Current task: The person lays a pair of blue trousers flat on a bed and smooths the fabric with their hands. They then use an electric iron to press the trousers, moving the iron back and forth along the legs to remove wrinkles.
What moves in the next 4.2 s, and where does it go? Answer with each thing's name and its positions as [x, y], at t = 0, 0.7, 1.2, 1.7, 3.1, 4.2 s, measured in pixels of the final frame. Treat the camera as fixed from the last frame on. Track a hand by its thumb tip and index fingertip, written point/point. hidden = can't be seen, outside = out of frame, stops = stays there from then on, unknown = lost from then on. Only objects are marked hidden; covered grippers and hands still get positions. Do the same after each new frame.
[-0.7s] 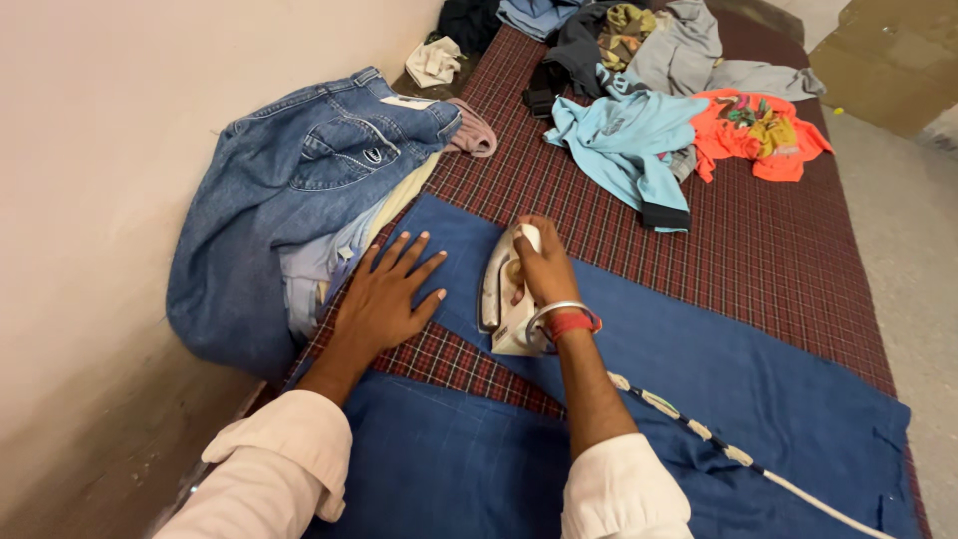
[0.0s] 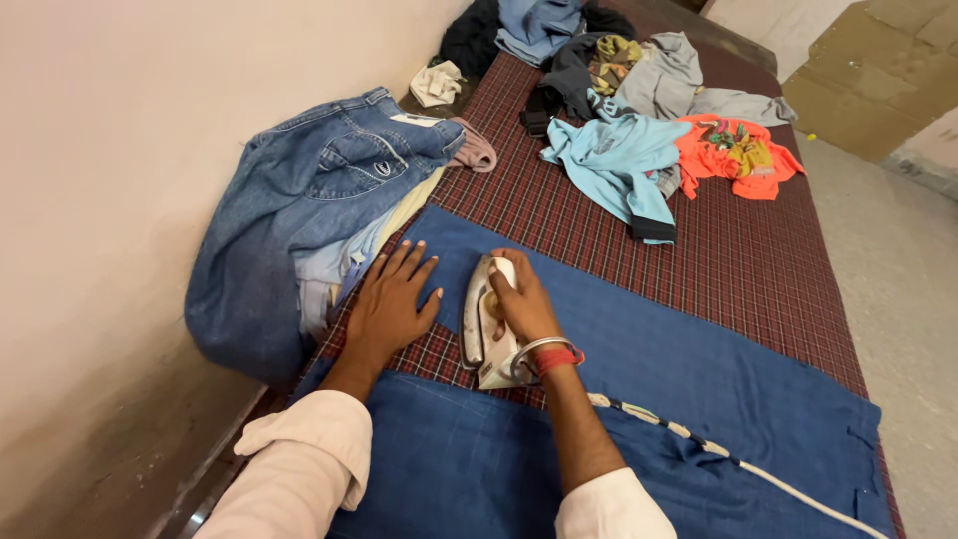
white and silver electric iron: [493, 322] [482, 282] [467, 317] [463, 274] [439, 271] [435, 265]
left hand: [438, 292]/[434, 256] [433, 287]/[428, 251] [425, 280]/[421, 247] [426, 272]/[417, 241] [399, 259]/[399, 231] [392, 256]/[400, 234]
right hand: [491, 268]/[492, 255] [480, 229]/[482, 217] [460, 264]/[460, 250] [457, 220]/[456, 209] [433, 218]/[436, 204] [434, 212]/[436, 199]

